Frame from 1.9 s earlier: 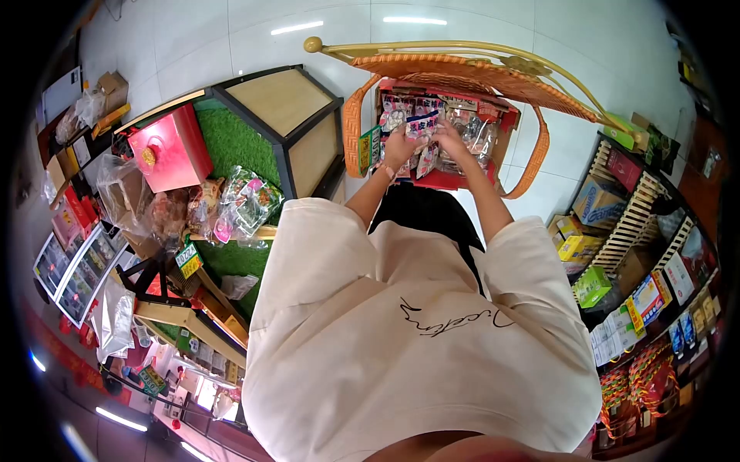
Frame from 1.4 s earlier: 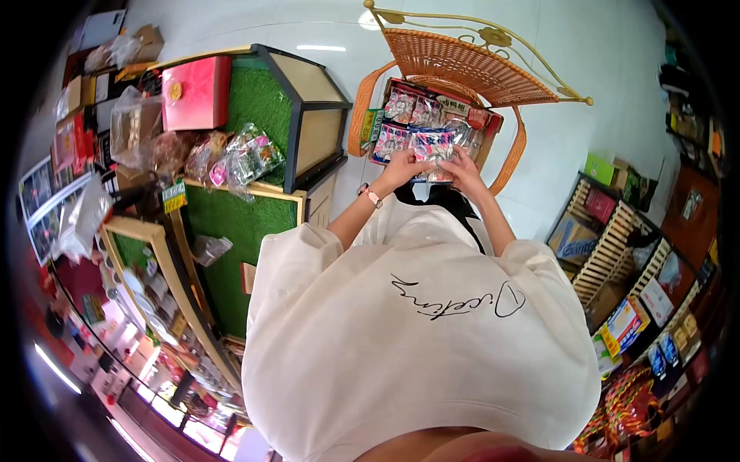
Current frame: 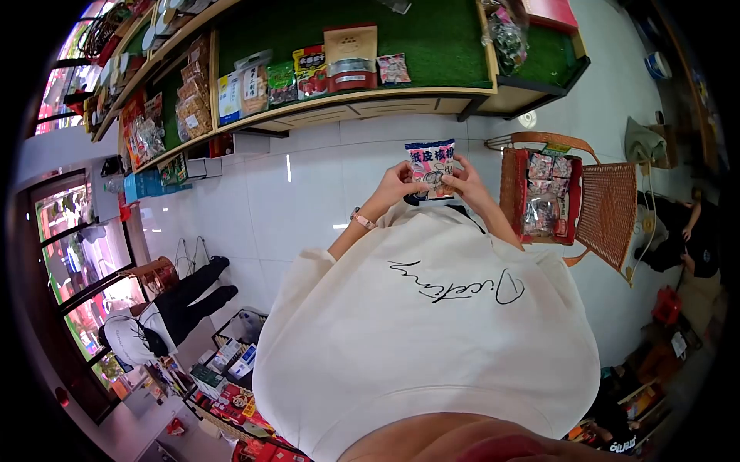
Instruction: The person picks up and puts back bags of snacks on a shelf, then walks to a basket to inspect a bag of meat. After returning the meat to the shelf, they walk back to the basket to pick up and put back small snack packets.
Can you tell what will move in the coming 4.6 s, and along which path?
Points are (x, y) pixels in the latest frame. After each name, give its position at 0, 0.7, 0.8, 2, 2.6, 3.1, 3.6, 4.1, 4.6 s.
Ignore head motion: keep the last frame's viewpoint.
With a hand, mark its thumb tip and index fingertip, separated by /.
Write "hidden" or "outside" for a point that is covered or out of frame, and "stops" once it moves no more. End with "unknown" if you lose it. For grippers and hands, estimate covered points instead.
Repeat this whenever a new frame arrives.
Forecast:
pink and blue walnut snack packet: (431, 169) (392, 140) (393, 128) (420, 65) stops
left hand: (429, 186)/(425, 170) (385, 153)/(383, 145) (388, 140)/(385, 134) (389, 58)/(386, 60) (383, 67)/(382, 70) (384, 88)/(386, 90) (387, 122)/(388, 124) (467, 129)/(467, 132) (534, 175)/(531, 173)
right hand: (446, 176)/(448, 156) (402, 146)/(413, 131) (403, 132)/(414, 118) (427, 66)/(438, 59) (425, 70)/(437, 68) (473, 97)/(474, 96) (481, 209)/(477, 208) (494, 229)/(489, 224) (541, 222)/(538, 219)

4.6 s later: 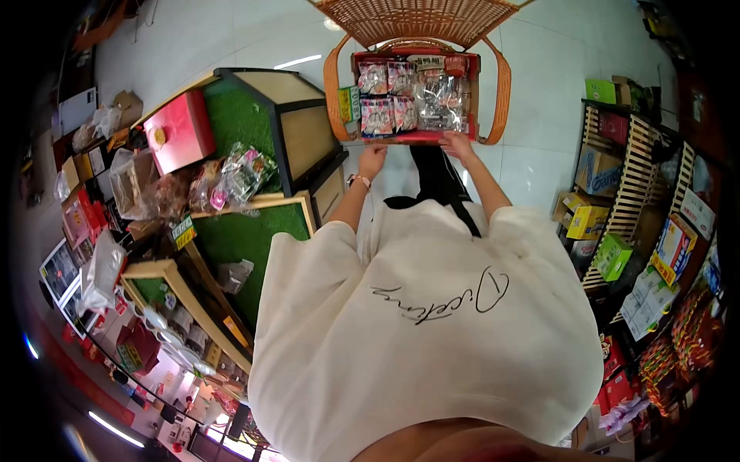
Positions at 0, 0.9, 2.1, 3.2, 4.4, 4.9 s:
pink and blue walnut snack packet: (405, 113) (402, 105) (358, 281) (297, 275) (295, 240) (291, 243)
left hand: (384, 151)/(384, 148) (410, 111)/(398, 110) (364, 291)/(361, 282) (307, 285)/(304, 281) (298, 256)/(298, 254) (300, 253)/(302, 251)
right hand: (445, 134)/(442, 134) (417, 113)/(416, 106) (364, 281)/(354, 261) (297, 276)/(292, 260) (296, 240)/(285, 227) (294, 240)/(282, 226)

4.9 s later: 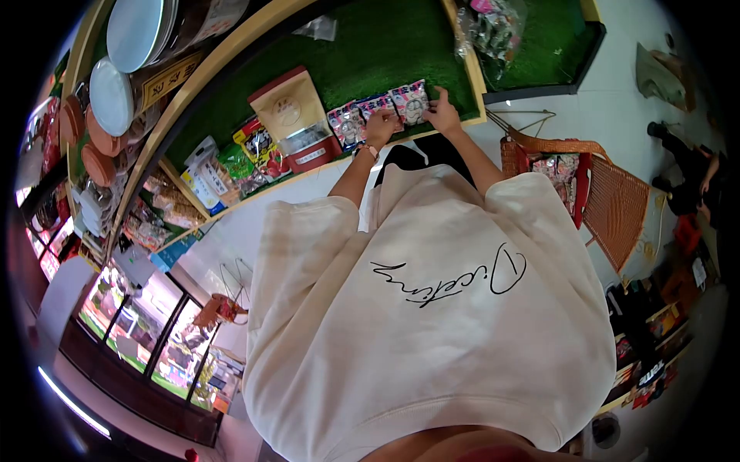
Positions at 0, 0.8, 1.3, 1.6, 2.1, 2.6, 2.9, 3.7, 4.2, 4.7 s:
pink and blue walnut snack packet: (543, 169) (543, 169) (543, 169) (543, 169) (543, 169) (544, 167) (545, 173) (535, 225) (471, 227) (416, 218)
left hand: (395, 117)/(393, 115) (377, 162)/(379, 159) (389, 184)/(391, 179) (394, 179)/(393, 172) (477, 184)/(472, 182) (543, 180)/(541, 170) (546, 179)/(544, 168) (538, 230)/(536, 219) (468, 236)/(465, 222) (413, 228)/(409, 217)
right hand: (425, 112)/(437, 90) (507, 236)/(498, 237) (494, 265)/(494, 257) (496, 255)/(494, 248) (521, 232)/(517, 229) (539, 175)/(543, 178) (544, 178)/(544, 179) (546, 225)/(548, 214) (482, 228)/(491, 210) (418, 226)/(425, 199)

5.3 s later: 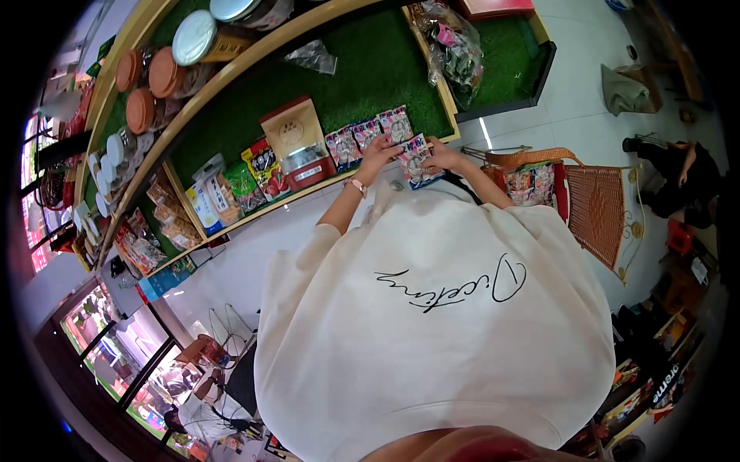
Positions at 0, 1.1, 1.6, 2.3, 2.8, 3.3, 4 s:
pink and blue walnut snack packet: (417, 161) (423, 118) stops
left hand: (400, 151)/(394, 137) (412, 106)/(412, 102) (415, 103)/(412, 100) (448, 173)/(450, 169) (487, 187)/(486, 185) (533, 183)/(531, 178) (544, 187)/(544, 174)
right hand: (420, 165)/(422, 141) (438, 134)/(438, 125) (467, 144)/(469, 136) (468, 249)/(470, 247) (495, 237)/(496, 235) (525, 209)/(524, 207) (546, 180)/(550, 186)

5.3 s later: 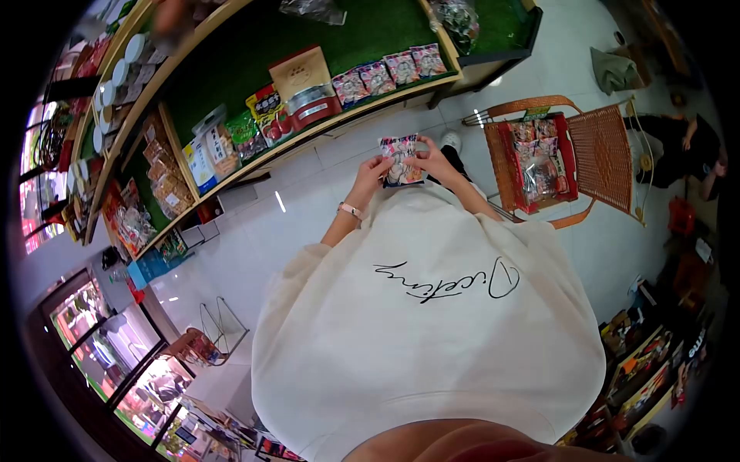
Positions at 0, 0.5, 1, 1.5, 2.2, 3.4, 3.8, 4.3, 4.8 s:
pink and blue walnut snack packet: (400, 159) (375, 134) (329, 59) (335, 60) stops
pink and blue walnut snack packet: (547, 148) (547, 148) (547, 148) (547, 148) (547, 148) (547, 148) (547, 148) (549, 150) (567, 145)
left hand: (392, 161)/(394, 159) (365, 132)/(367, 133) (323, 56)/(324, 58) (329, 64)/(325, 65) (313, 142)/(308, 138) (451, 129)/(446, 128) (525, 138)/(521, 138) (555, 148)/(554, 140) (572, 139)/(571, 136)
right hand: (408, 161)/(415, 141) (378, 128)/(385, 113) (339, 57)/(347, 47) (343, 56)/(353, 48) (444, 102)/(443, 95) (516, 211)/(517, 206) (540, 181)/(538, 180) (555, 156)/(552, 154) (578, 153)/(574, 152)

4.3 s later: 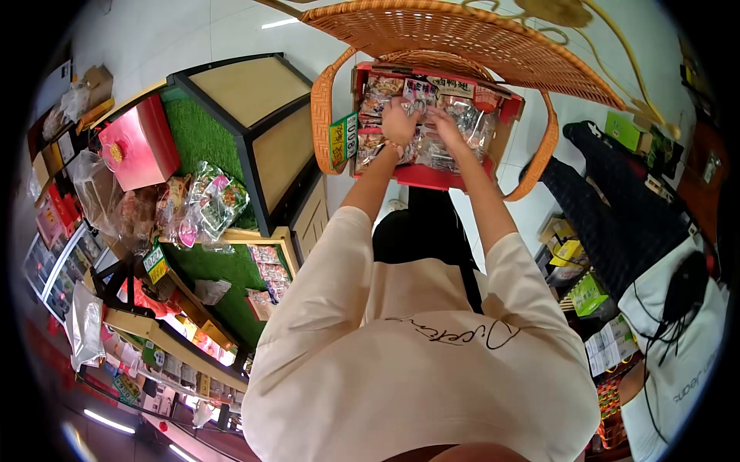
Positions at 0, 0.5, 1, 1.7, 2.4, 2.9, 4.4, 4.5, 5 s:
pink and blue walnut snack packet: (420, 100) (407, 125) (324, 308) (356, 370) (313, 352) (259, 310) (252, 280) stops
left hand: (415, 109)/(402, 100) (393, 143)/(388, 129) (339, 332)/(329, 317) (365, 380)/(355, 373) (325, 363)/(320, 356) (269, 322)/(269, 317) (298, 319)/(298, 315) (304, 323)/(304, 319) (327, 326)/(326, 320)
right hand: (429, 115)/(426, 107) (426, 136)/(427, 116) (341, 328)/(327, 303) (362, 382)/(352, 369) (318, 363)/(310, 350) (261, 320)/(253, 306) (305, 281)/(303, 273) (329, 291)/(329, 282) (414, 305)/(417, 300)

